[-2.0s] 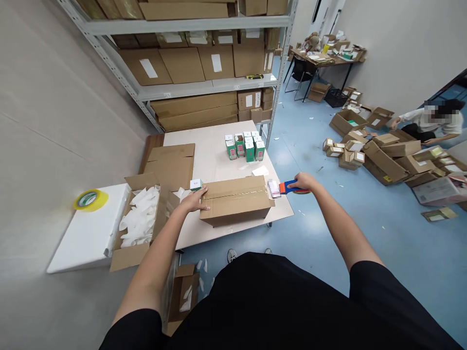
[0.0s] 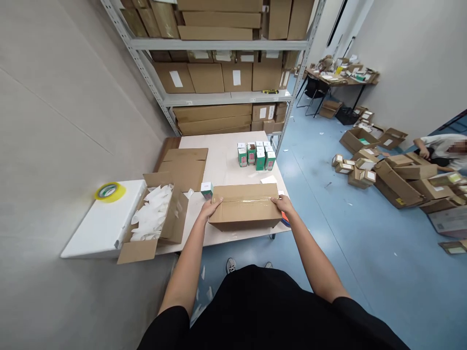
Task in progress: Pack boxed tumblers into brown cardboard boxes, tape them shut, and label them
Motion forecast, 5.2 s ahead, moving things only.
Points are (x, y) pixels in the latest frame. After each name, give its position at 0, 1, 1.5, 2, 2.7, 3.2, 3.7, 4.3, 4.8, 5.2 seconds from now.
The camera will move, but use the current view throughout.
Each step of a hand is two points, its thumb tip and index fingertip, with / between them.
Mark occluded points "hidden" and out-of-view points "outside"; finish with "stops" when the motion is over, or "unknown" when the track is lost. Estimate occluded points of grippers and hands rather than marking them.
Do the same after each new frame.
brown cardboard shipping box with white label: (245, 206) (248, 204) (251, 192) (250, 197) (249, 201) (248, 206) (249, 203) (247, 198) (247, 192) (249, 192)
left hand: (224, 197)/(221, 199) (233, 216)/(227, 208) (230, 210)/(219, 199) (224, 198)/(215, 190) (226, 211)/(219, 206) (226, 223)/(225, 209) (227, 220)/(227, 209) (230, 211)/(236, 208) (225, 216)/(235, 213) (233, 211)/(236, 213)
right hand: (271, 197)/(272, 197) (272, 211)/(273, 210) (290, 200)/(283, 200) (285, 194)/(282, 188) (273, 208)/(278, 199) (272, 222)/(276, 202) (271, 220)/(275, 200) (261, 182)/(260, 181) (260, 168)/(260, 171) (260, 170)/(261, 173)

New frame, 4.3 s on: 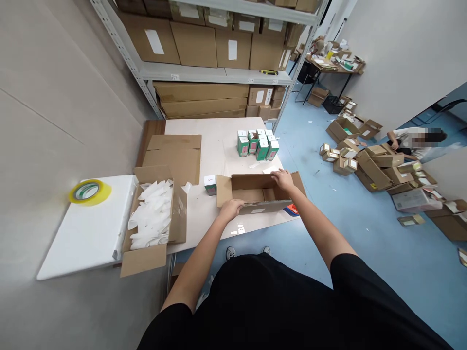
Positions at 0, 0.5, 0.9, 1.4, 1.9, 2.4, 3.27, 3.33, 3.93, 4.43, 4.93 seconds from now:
brown cardboard shipping box with white label: (259, 193) (257, 187) (258, 187) (261, 195) (259, 197) (259, 196) (219, 244) (217, 247) (210, 257) (206, 258) (228, 226)
bunch of white foam strips: hidden hidden hidden hidden hidden hidden hidden hidden (167, 219) (161, 207) (221, 219)
left hand: (242, 207)/(248, 204) (237, 213)/(248, 209) (248, 207)/(248, 208) (251, 216)/(246, 210) (250, 214)/(243, 212) (251, 219)/(247, 221) (230, 276)/(227, 283) (227, 279)/(224, 286) (215, 294)/(213, 298) (210, 295)/(210, 300) (235, 262)/(232, 268)
right hand: (272, 176)/(270, 174) (269, 160)/(267, 163) (268, 162)/(268, 165) (267, 163)/(268, 167) (265, 168)/(264, 171) (264, 167)/(262, 162) (181, 224)/(171, 215) (175, 228)/(164, 220) (163, 236)/(155, 236) (155, 230)/(151, 230) (239, 225)/(230, 221)

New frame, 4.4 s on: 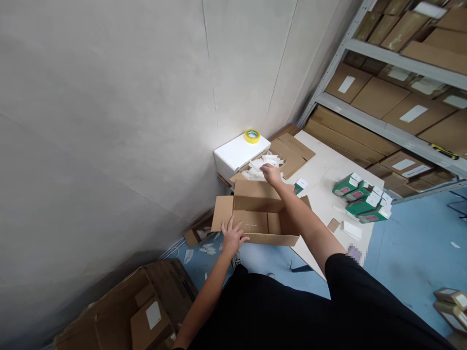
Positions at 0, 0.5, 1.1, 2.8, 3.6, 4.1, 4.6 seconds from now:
brown cardboard shipping box with white label: (261, 215) (291, 214) (339, 224) stops
green and white tumbler box: (300, 186) (300, 186) (300, 186) (294, 183) (294, 164) (329, 181) (268, 220)
bunch of white foam strips: (261, 166) (282, 211) (314, 218) stops
left hand: (247, 234)/(244, 237) (277, 238)/(271, 239) (314, 235)/(308, 231) (293, 184)/(296, 181) (295, 161)/(292, 150) (322, 167)/(323, 163) (325, 219)/(324, 205)
right hand: (264, 170)/(259, 169) (303, 222)/(299, 212) (362, 238)/(364, 227) (306, 172)/(300, 174) (308, 165)/(308, 163) (349, 188)/(348, 184) (372, 234)/(378, 232)

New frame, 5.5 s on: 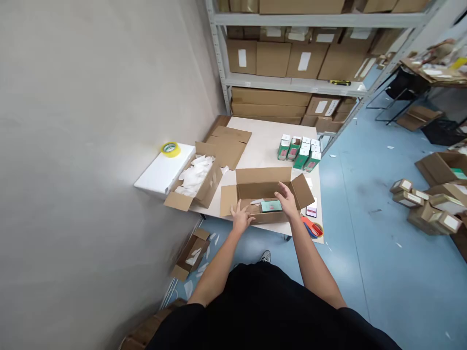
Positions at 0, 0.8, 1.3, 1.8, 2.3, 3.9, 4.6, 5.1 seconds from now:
brown cardboard shipping box with white label: (265, 195) (192, 232) (201, 218) (200, 217) (193, 228) (264, 188) (249, 185) (256, 189)
bunch of white foam strips: hidden hidden hidden (200, 178) (197, 176) (256, 193) stops
left hand: (254, 218)/(251, 220) (201, 257)/(200, 262) (207, 247)/(205, 251) (209, 245)/(207, 249) (206, 252)/(205, 255) (250, 207)/(247, 208) (227, 186)/(225, 178) (233, 218)/(242, 197)
right hand: (275, 193)/(277, 182) (190, 199)/(189, 188) (191, 188)/(186, 179) (188, 182)/(188, 182) (184, 183)/(181, 182) (279, 195)/(280, 185) unknown

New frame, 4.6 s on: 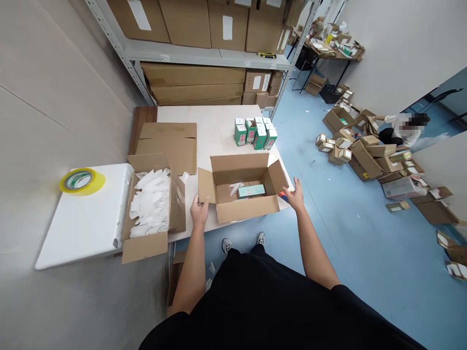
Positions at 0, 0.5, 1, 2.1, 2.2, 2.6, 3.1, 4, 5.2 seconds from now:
brown cardboard shipping box with white label: (244, 188) (249, 189) (250, 182) (249, 183) (249, 185) (249, 186) (257, 187) stops
orange and blue tape dispenser: (285, 194) (285, 194) (285, 194) (285, 194) (285, 194) (285, 194) (287, 192) (293, 184) (266, 184)
left hand: (207, 197)/(198, 189) (227, 226)/(226, 200) (226, 206)/(222, 200) (238, 172)/(236, 156) (240, 172)/(236, 159) (249, 197)/(237, 184) (245, 200)/(232, 183) (260, 199)/(247, 185) (271, 176)/(266, 177)

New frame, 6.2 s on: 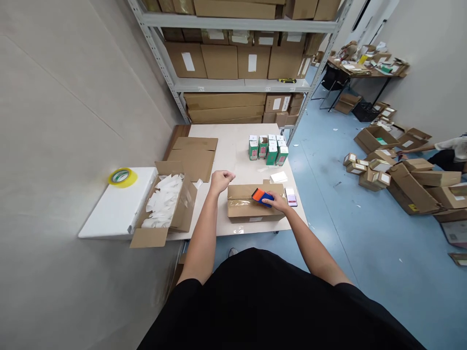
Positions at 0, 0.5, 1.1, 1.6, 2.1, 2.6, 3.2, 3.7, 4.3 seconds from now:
brown cardboard shipping box with white label: (255, 202) (255, 202) (255, 202) (255, 202) (255, 202) (257, 201) (259, 199) (258, 200) (229, 198)
orange and blue tape dispenser: (263, 197) (251, 195) (247, 195) (246, 194) (248, 196) (291, 193) (299, 195) (297, 199) (246, 187)
left hand: (234, 176)/(233, 178) (219, 195)/(218, 196) (227, 199)/(229, 200) (240, 206)/(229, 191) (237, 206)/(234, 196) (236, 205)/(232, 194) (238, 201)/(232, 193) (236, 196)/(228, 192) (209, 189)/(210, 189)
right hand: (263, 199)/(263, 197) (250, 192)/(257, 194) (247, 192)/(255, 195) (246, 191)/(255, 195) (246, 195)/(257, 193) (288, 192)/(298, 192) (294, 195)/(303, 197) (294, 197)/(302, 202) (245, 184)/(257, 187)

